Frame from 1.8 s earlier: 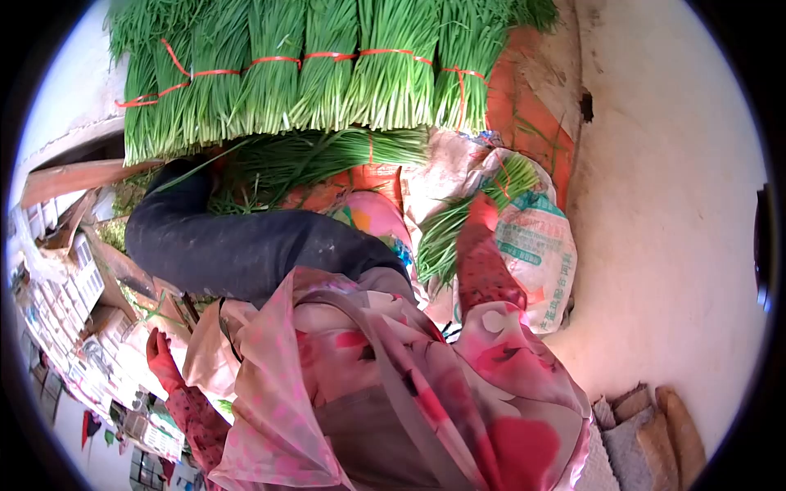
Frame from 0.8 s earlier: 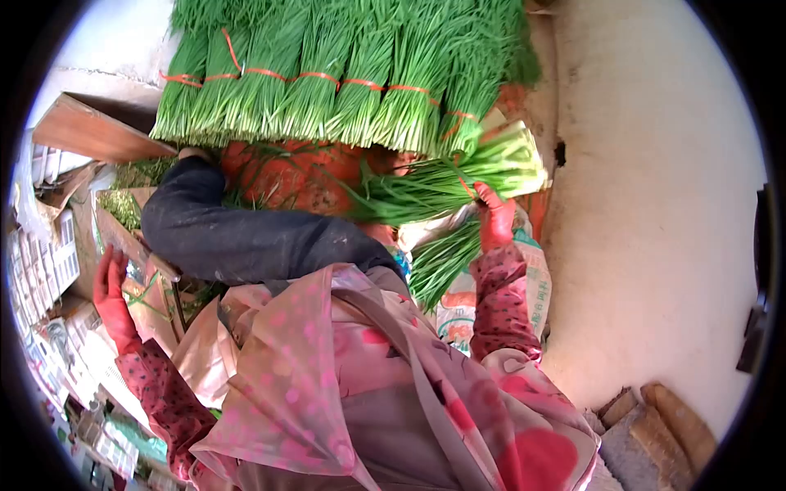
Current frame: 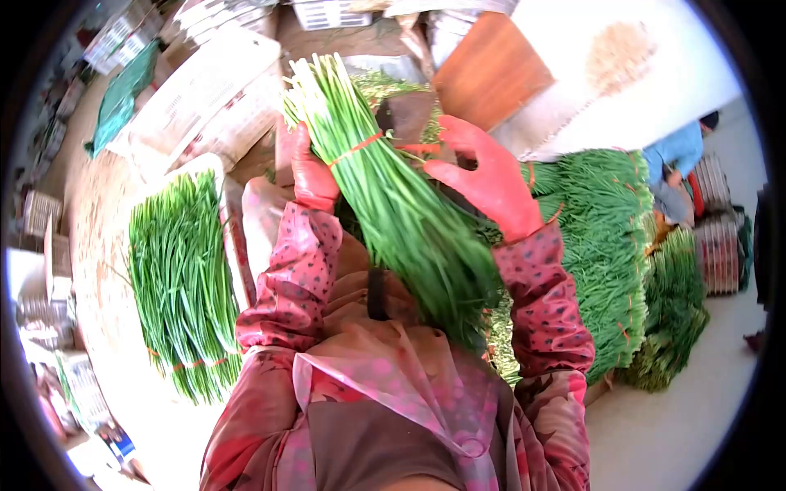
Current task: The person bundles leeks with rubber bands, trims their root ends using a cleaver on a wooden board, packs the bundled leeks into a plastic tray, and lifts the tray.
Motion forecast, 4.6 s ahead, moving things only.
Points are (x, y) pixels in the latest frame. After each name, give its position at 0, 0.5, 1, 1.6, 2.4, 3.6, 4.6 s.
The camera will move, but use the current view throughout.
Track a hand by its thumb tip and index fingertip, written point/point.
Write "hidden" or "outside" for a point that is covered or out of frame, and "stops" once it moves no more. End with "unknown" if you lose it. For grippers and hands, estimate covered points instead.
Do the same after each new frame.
leek bundle tied with red band: (387, 196) (369, 166) (376, 208) (386, 202) (405, 204) (284, 69) (343, 172)
left hand: (299, 125)/(332, 104) (229, 164)/(271, 122) (272, 169)/(303, 141) (307, 150)/(317, 129) (343, 153)/(337, 134) (216, 137)/(190, 131) (291, 181)/(290, 169)
right hand: (431, 170)/(449, 120) (369, 190)/(374, 117) (319, 179)/(313, 139) (295, 119)/(284, 113) (298, 119)/(296, 108) (331, 115)/(287, 142) (340, 157)/(340, 147)

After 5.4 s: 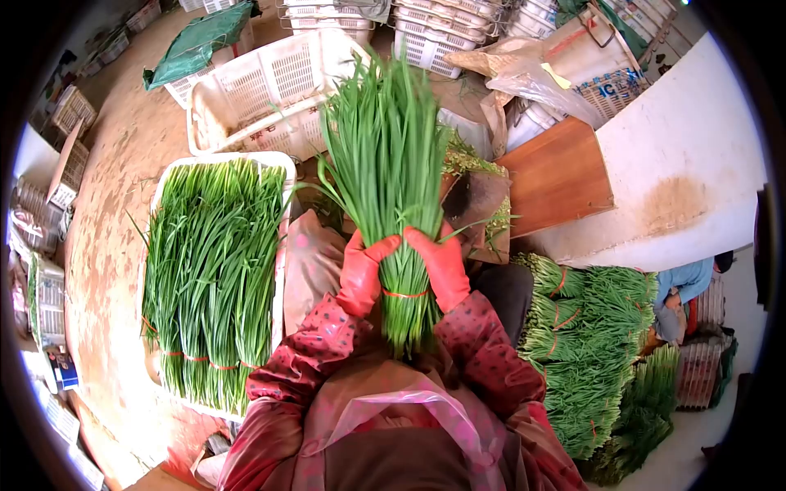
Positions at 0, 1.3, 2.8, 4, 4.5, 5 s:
leek bundle tied with red band: (395, 203) (418, 235) (457, 179) (444, 254) (439, 255) (426, 184)
left hand: (392, 241)/(390, 220) (388, 234)/(395, 219) (410, 175)/(451, 175) (462, 225)/(444, 182) (451, 218)/(439, 185) (359, 142)/(372, 124)
right hand: (409, 233)/(416, 214) (432, 248)/(434, 234) (449, 212)/(463, 187) (448, 196)/(455, 174) (450, 167)/(452, 149) (423, 172)/(429, 129)

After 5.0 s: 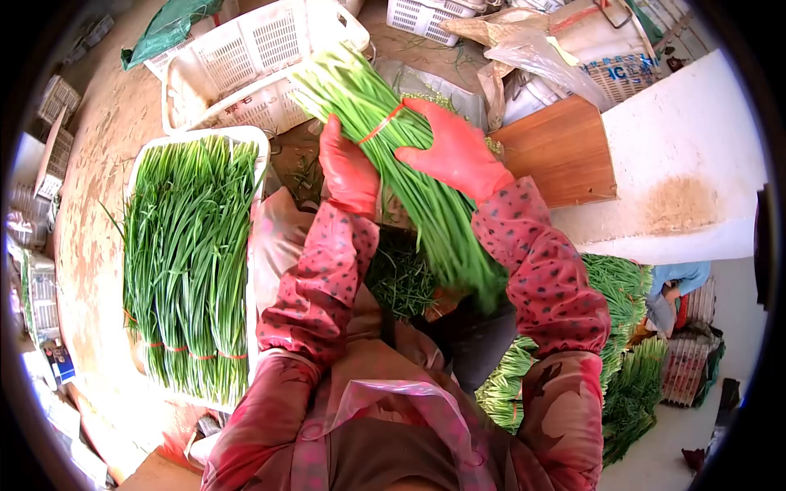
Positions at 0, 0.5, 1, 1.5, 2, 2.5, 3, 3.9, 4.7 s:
leek bundle tied with red band: (405, 166) (422, 175) (423, 174) (385, 207) (363, 142) (384, 136) (379, 157) (357, 156) (379, 156)
cleaver with wooden handle: hidden (441, 226) (441, 226) (441, 226) (441, 226) (459, 192) (461, 197) (481, 175) (475, 164)
left hand: (328, 118)/(344, 95) (378, 219)/(381, 221) (388, 197)/(397, 205) (343, 164)/(365, 158) (323, 80)/(331, 72) (412, 157)/(411, 122) (414, 186)/(426, 140) (366, 169)/(366, 116) (385, 159)/(395, 146)
right hand: (403, 151)/(412, 100) (424, 194)/(423, 159) (413, 184)/(400, 154) (396, 173)/(404, 129) (444, 235)/(438, 218) (445, 219)/(466, 210) (441, 221)/(448, 214) (477, 200)/(474, 200) (388, 165)/(394, 146)

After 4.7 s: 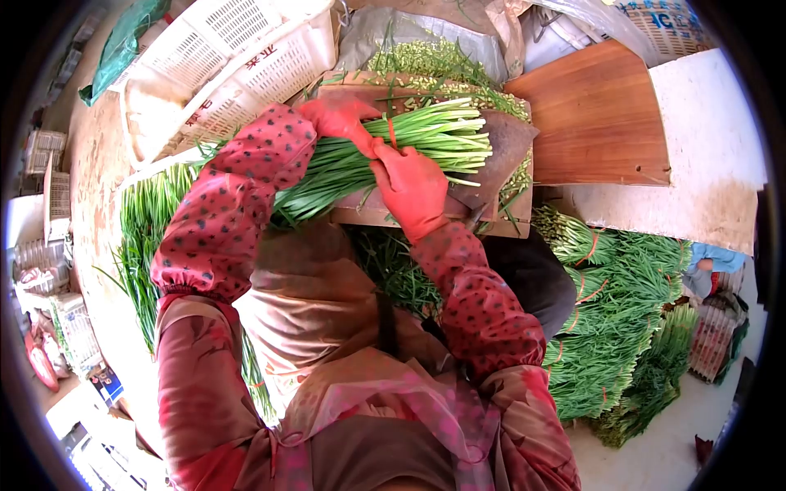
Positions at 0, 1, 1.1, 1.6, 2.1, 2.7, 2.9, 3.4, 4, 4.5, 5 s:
leek bundle tied with red band: (362, 153) (339, 176) (341, 176) (349, 168) (433, 146) (399, 234) (410, 237) (431, 100) (370, 138) (374, 146) (352, 150)
cleaver with wooden handle: (497, 160) (497, 160) (497, 160) (497, 160) (497, 160) (497, 160) (490, 161) (480, 164) (501, 166) (459, 171) (506, 147)
left hand: (371, 157)/(385, 130) (382, 188)/(380, 155) (384, 183)/(381, 147) (392, 182)/(384, 151) (399, 132)/(311, 50) (443, 212)/(338, 119) (454, 224)/(361, 133) (472, 87)/outside (405, 152)/(414, 89) (415, 182)/(438, 107) (414, 171)/(424, 108)
right hand: (374, 168)/(378, 141) (376, 116)/(371, 126) (371, 114)/(373, 126) (467, 100)/(458, 96) (404, 200)/(432, 153) (457, 219)/(489, 151) (444, 154)/(446, 127) (470, 215)/(494, 206) (484, 229)/(493, 223) (464, 227)/(481, 208) (492, 230)/(501, 218)

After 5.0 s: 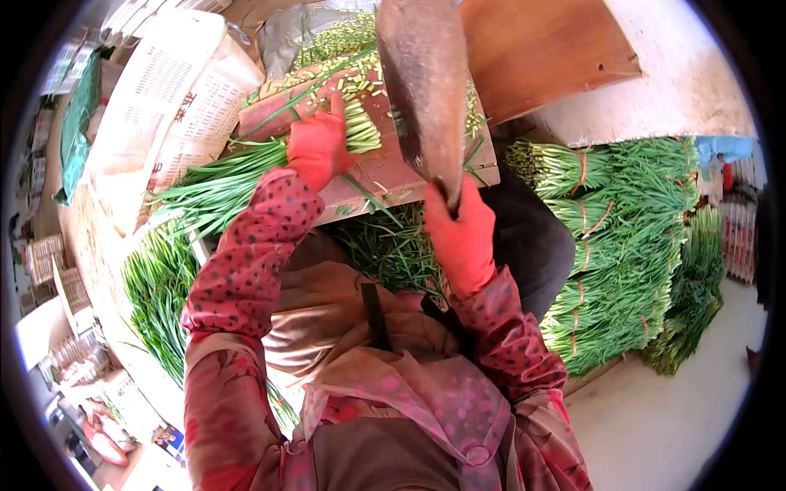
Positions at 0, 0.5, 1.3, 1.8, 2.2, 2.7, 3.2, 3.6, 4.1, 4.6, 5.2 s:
leek bundle tied with red band: (276, 162) (265, 178) (271, 177) (265, 171) (242, 126) (281, 93) (267, 98) (293, 93) (275, 92) hidden hidden
cleaver with wooden handle: (426, 96) (401, 126) (363, 88) (442, 116) (423, 98) hidden hidden hidden hidden hidden hidden
left hand: (347, 156)/(330, 92) (349, 143)/(335, 123) (349, 144)/(344, 125) (312, 176)/(305, 108) (254, 99)/(249, 53) (144, 169)/(168, 124) (208, 200)/(224, 153) (230, 187)/(247, 151) (223, 181)/(236, 137) unknown
right hand: (427, 193)/(436, 176) (419, 213)/(426, 199) (383, 139)/(395, 137) (441, 162)/(446, 166) (424, 147)/(445, 133) (540, 152)/(526, 127) outside outside (199, 432)/(109, 404) outside outside

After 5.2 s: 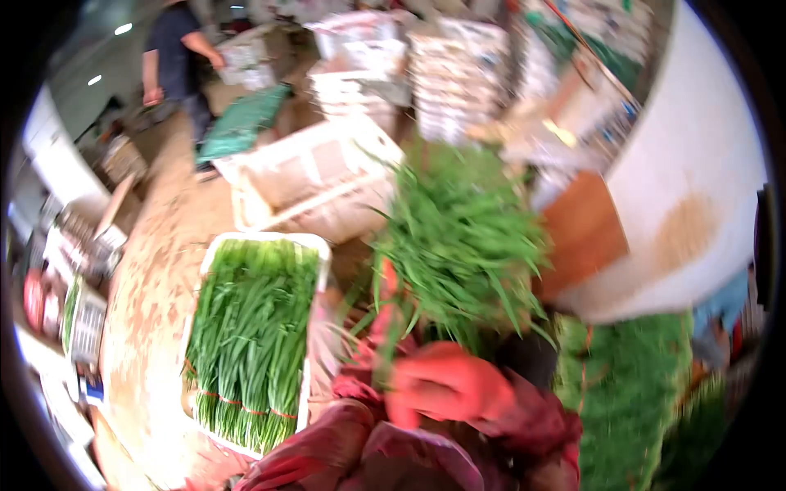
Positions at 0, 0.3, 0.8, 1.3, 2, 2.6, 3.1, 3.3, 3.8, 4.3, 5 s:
leek bundle tied with red band: hidden hidden hidden hidden hidden (391, 242) (385, 266) (391, 301) (417, 309) (430, 312) (422, 311)
right hand: (402, 397)/(403, 412) (393, 330)/(391, 279) (503, 261)/(513, 232) (365, 378)/(351, 346) (468, 399)/(460, 379) (521, 283)/(542, 244) (400, 298)/(420, 253) (386, 296)/(404, 266) (474, 133)/(485, 128) (428, 197)/(429, 195) (419, 247)/(431, 243)

